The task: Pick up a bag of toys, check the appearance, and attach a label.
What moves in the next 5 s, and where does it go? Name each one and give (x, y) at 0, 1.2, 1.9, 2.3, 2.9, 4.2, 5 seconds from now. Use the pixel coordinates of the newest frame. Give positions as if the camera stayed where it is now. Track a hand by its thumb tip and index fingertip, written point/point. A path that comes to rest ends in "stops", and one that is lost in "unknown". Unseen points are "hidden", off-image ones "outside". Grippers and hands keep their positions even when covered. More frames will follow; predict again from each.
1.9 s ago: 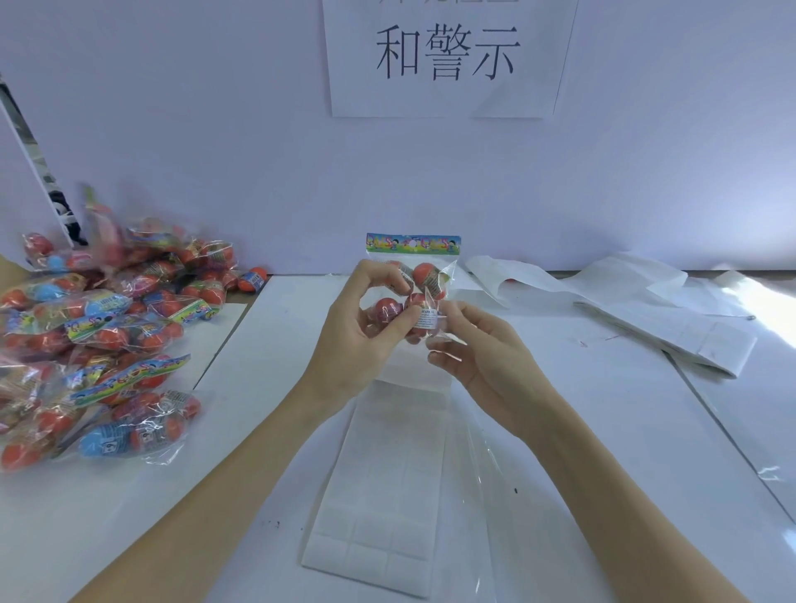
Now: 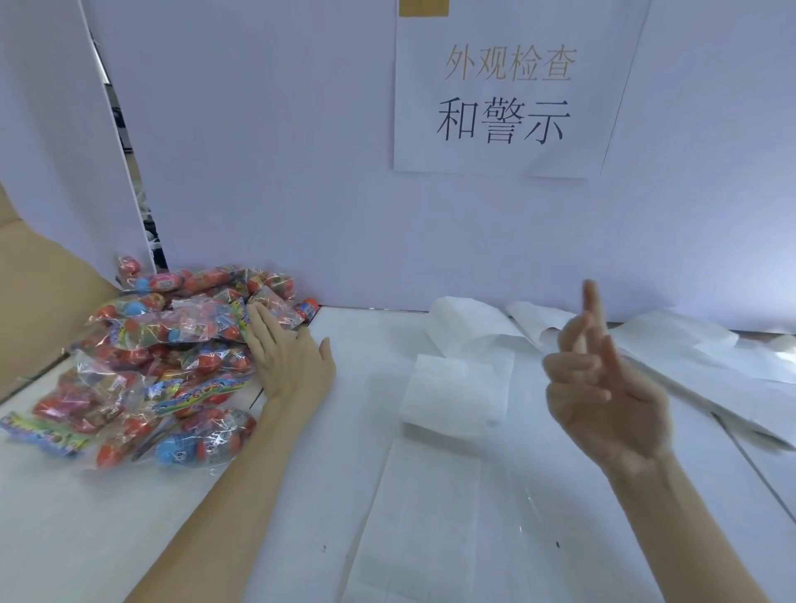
clear bag of toy eggs: (276, 311) (467, 371) (465, 382) (466, 375) (450, 360) (457, 400) (448, 387)
left hand: (318, 339)/(297, 338) (456, 364)/(449, 349) (435, 343)/(431, 352) (432, 341)/(430, 342) (406, 328)/(410, 332) (435, 335)/(427, 352) (427, 334)/(427, 350)
right hand: (563, 332)/(521, 305) (497, 348)/(484, 352) (507, 345)/(485, 359) (509, 342)/(486, 352) (482, 356)/(473, 349) (501, 346)/(477, 374) (476, 355)/(456, 365)

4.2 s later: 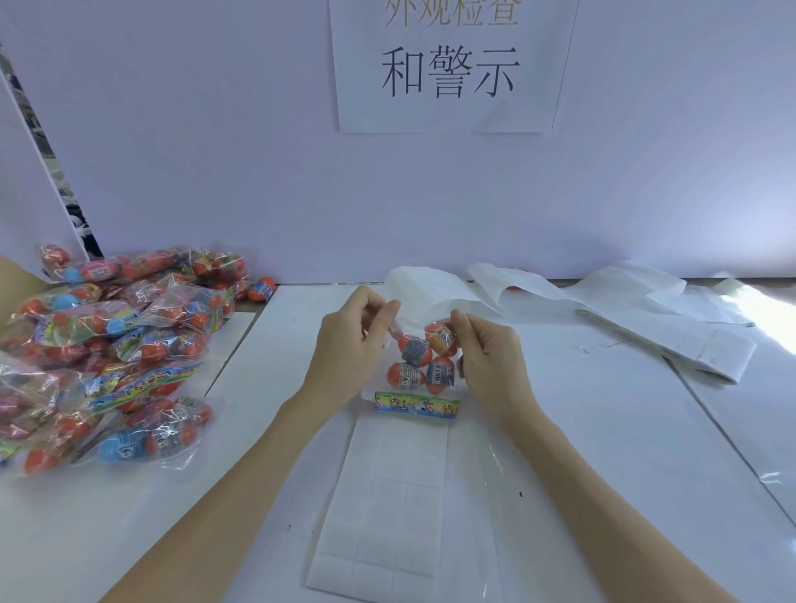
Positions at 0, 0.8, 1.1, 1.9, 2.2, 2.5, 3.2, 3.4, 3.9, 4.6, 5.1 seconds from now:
clear bag of toy eggs: (419, 367) (410, 355) (421, 359) (413, 363) (417, 354) (424, 326) (432, 344) (439, 340) (439, 360) (409, 332) (423, 320)
left hand: (393, 303)/(386, 321) (385, 303)/(387, 319) (392, 309)/(394, 325) (389, 303)/(393, 320) (386, 298)/(385, 317) (397, 300)/(397, 304) (406, 319)/(414, 320) (402, 317)/(414, 317) (413, 320)/(420, 336) (385, 302)/(389, 330) (399, 308)/(400, 316)
right hand: (460, 309)/(439, 340) (435, 320)/(417, 332) (442, 324)/(440, 357) (435, 326)/(426, 350) (446, 314)/(431, 335) (458, 311)/(442, 306) (459, 308)/(439, 306) (468, 305)/(445, 304) (448, 313)/(431, 340) (427, 342)/(417, 342) (445, 321)/(426, 323)

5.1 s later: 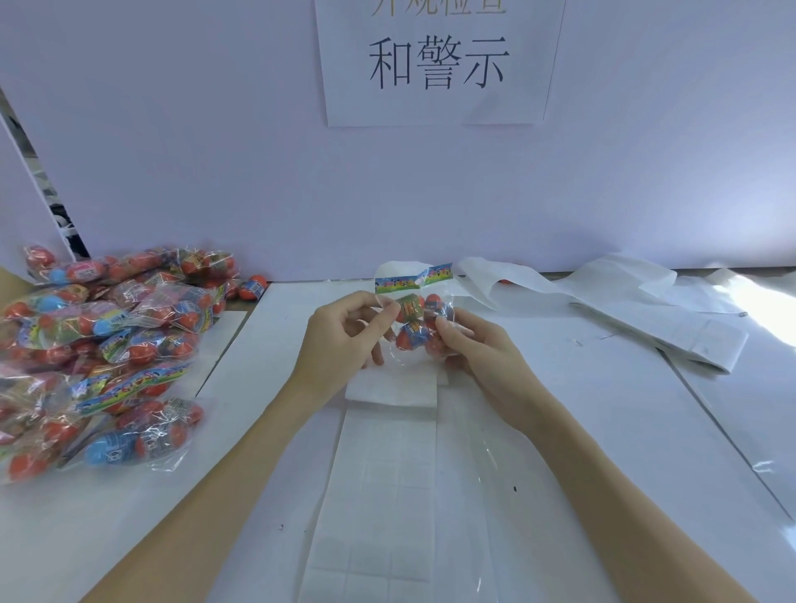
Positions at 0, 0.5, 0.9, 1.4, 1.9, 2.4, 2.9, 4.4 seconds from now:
clear bag of toy eggs: (415, 316) (416, 305) (406, 304) (407, 308) (417, 307) (370, 295) (361, 283) (405, 303)
long white label backing strip: (392, 414) (392, 414) (392, 414) (392, 414) (392, 414) (389, 403) (404, 376) (418, 384)
left hand: (390, 304)/(392, 312) (371, 298)/(390, 308) (356, 298)/(376, 305) (399, 312)/(382, 282) (409, 311)/(403, 310) (348, 288)/(341, 252) (374, 300)/(376, 277) (394, 316)/(396, 353)
right hand: (438, 316)/(418, 318) (412, 346)/(427, 315) (418, 332)/(421, 316) (440, 315)/(425, 323) (440, 337)/(407, 325) (396, 381)/(393, 347) (420, 342)/(423, 343) (422, 337)/(420, 331)

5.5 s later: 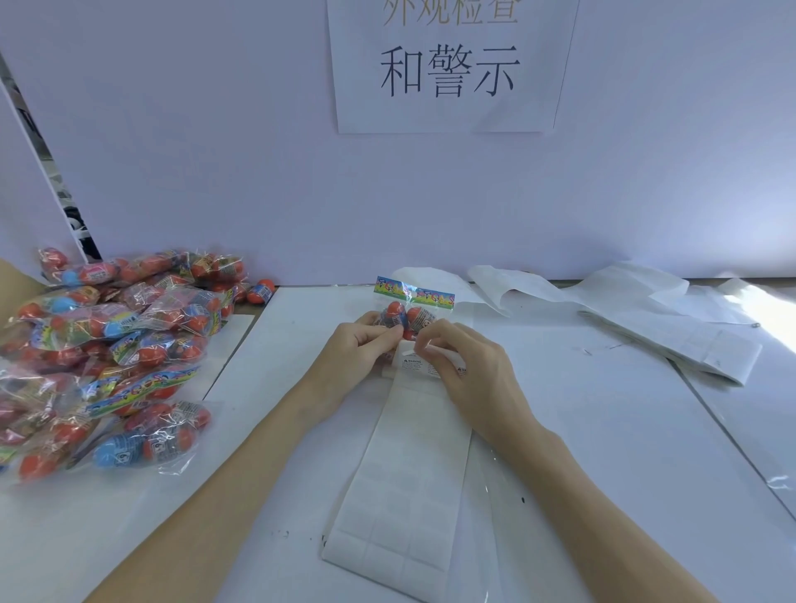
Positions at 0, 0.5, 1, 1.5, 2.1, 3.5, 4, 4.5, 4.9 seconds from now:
clear bag of toy eggs: (409, 315) (388, 309) (396, 304) (405, 312) (396, 303) (409, 311) (469, 289) hidden hidden
clear bag of toy eggs: (187, 311) (187, 311) (187, 311) (187, 311) (187, 311) (187, 311) (187, 311) (179, 310) (229, 295)
small white label: (419, 362) (467, 308) (424, 330) (419, 337) (412, 326) (427, 327) hidden hidden hidden
left hand: (398, 328)/(417, 348) (375, 301)/(405, 314) (395, 327)/(403, 282) (411, 328)/(415, 302) (403, 319)/(399, 295) (413, 319)/(405, 309) (364, 295)/(367, 286) (275, 325)/(224, 322) (291, 307)/(254, 283)
right hand: (427, 347)/(422, 349) (475, 320)/(479, 311) (440, 331)/(441, 304) (432, 337)/(438, 311) (441, 318)/(439, 320) (445, 327)/(444, 322) (510, 269)/(481, 287) (490, 313)/(456, 275) (471, 318)/(440, 295)

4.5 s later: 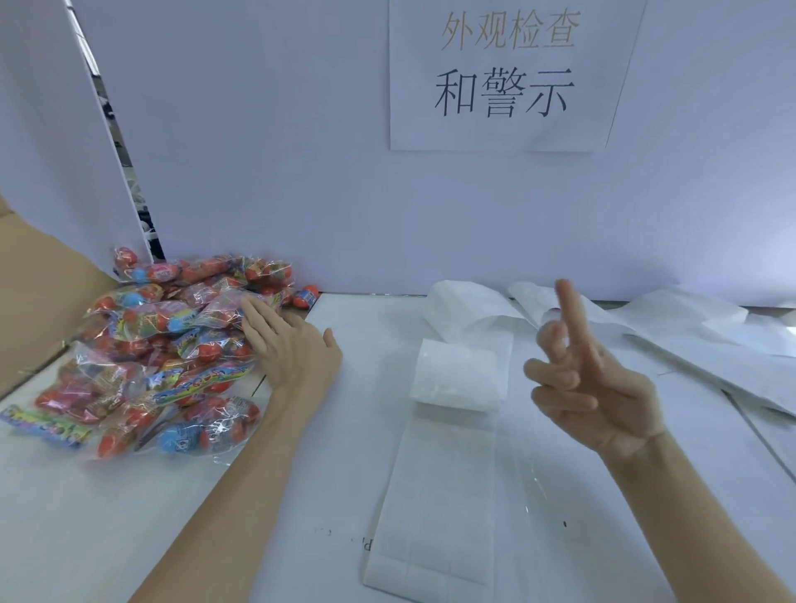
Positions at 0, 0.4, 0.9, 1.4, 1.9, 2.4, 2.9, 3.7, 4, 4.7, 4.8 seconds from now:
clear bag of toy eggs: (239, 311) (286, 300) (416, 346) (431, 348) (488, 352) (482, 360) (464, 335) (478, 363) (476, 342) (468, 333) (470, 332)
left hand: (319, 330)/(273, 324) (336, 313)/(303, 289) (390, 307)/(392, 290) (445, 353)/(429, 319) (468, 334)/(449, 296) (445, 328)/(451, 343) (419, 331)/(421, 339) (443, 335)/(437, 343) (425, 335)/(425, 338) (429, 327)/(434, 338) (433, 329)/(432, 338)
right hand: (538, 331)/(505, 292) (517, 336)/(485, 310) (488, 349)/(467, 329) (477, 359)/(460, 345) (483, 339)/(475, 322) (505, 326)/(478, 322) (480, 338)/(476, 336) (511, 326)/(480, 327) (487, 340)/(474, 337) (483, 337)/(467, 342) (476, 346)/(468, 342)

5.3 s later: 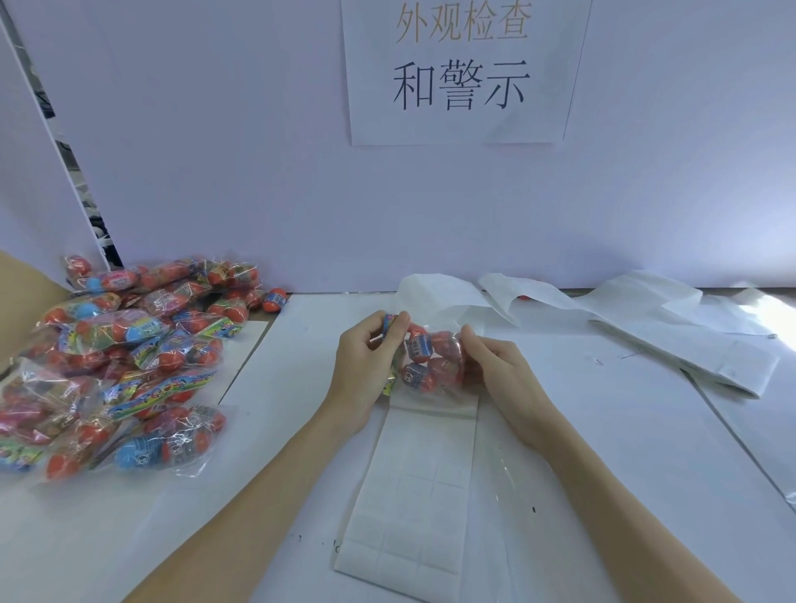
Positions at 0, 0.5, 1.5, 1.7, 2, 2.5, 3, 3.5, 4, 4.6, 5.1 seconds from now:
clear bag of toy eggs: (427, 359) (419, 345) (428, 355) (428, 343) (443, 313) (419, 327) (434, 371) (432, 338) (434, 331) (441, 320) (428, 323)
left hand: (403, 314)/(413, 336) (384, 305)/(395, 333) (401, 317)/(409, 316) (402, 311)/(408, 301) (409, 315)/(413, 314) (404, 321)/(409, 318) (418, 321)/(420, 335) (397, 307)/(400, 307) (395, 321)/(398, 328) (439, 329)/(410, 297) (401, 314)/(408, 302)
right hand: (464, 326)/(435, 362) (438, 345)/(427, 340) (457, 332)/(445, 329) (461, 326)/(448, 317) (464, 327)/(471, 324) (454, 335)/(444, 329) (463, 322)/(446, 360) (449, 335)/(440, 332) (455, 329)/(446, 320) (461, 327)/(463, 338) (456, 329)/(448, 347)

